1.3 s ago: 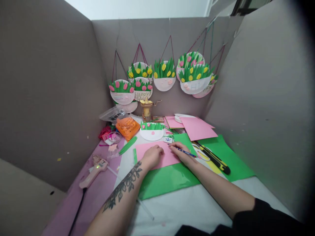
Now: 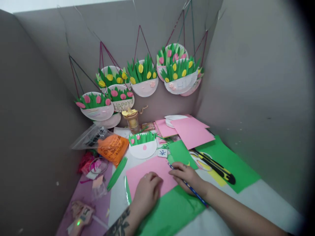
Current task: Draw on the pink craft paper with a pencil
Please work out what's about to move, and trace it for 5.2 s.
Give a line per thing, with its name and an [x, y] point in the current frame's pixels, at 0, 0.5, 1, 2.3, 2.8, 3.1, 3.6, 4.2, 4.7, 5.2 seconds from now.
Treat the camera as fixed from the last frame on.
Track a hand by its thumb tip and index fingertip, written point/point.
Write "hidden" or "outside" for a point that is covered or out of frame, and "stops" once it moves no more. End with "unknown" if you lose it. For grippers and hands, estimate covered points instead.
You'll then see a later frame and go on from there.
blue pencil: [187, 184] [187, 187] [184, 179] [192, 173] [195, 173] [191, 174] [182, 157] [176, 168] [179, 166] [178, 172]
left hand: [159, 184]/[164, 182] [160, 184]/[164, 182] [177, 208]/[179, 196] unknown
right hand: [175, 177]/[169, 174] [173, 181]/[168, 180] [173, 172]/[168, 171] [179, 166]/[175, 165] [183, 167]/[178, 166] [179, 168]/[175, 169] [168, 156]/[166, 160] [166, 159]/[164, 157] [166, 161]/[165, 158] [167, 167]/[165, 161]

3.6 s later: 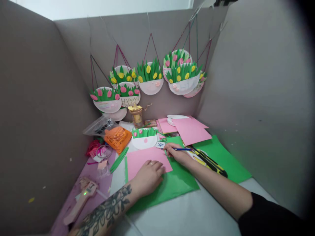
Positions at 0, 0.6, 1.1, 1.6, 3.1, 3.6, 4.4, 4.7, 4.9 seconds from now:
blue pencil: [178, 149] [172, 158] [175, 156] [173, 162] [178, 150] [175, 151] [172, 149] stops
left hand: [163, 179]/[166, 170] [160, 177]/[162, 174] [160, 186]/[162, 178] [161, 186]/[161, 182] [153, 175]/[158, 167] [155, 172]/[159, 166] stops
right hand: [166, 146]/[164, 151] [164, 151]/[162, 149] [164, 152]/[163, 150] [164, 157]/[163, 152] [165, 146]/[164, 152] [162, 153]/[163, 152] stops

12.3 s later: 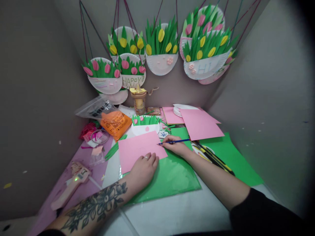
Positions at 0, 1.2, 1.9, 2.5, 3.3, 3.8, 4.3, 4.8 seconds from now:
blue pencil: [175, 142] [175, 141] [177, 141] [176, 141] [175, 142] [174, 143] [168, 140] [180, 135]
right hand: [163, 144]/[163, 145] [164, 142]/[164, 143] [167, 142]/[167, 143] [165, 143]/[165, 143] [164, 145]/[164, 145] [167, 136]/[164, 134] [163, 140]/[162, 135] [168, 136]/[170, 132]

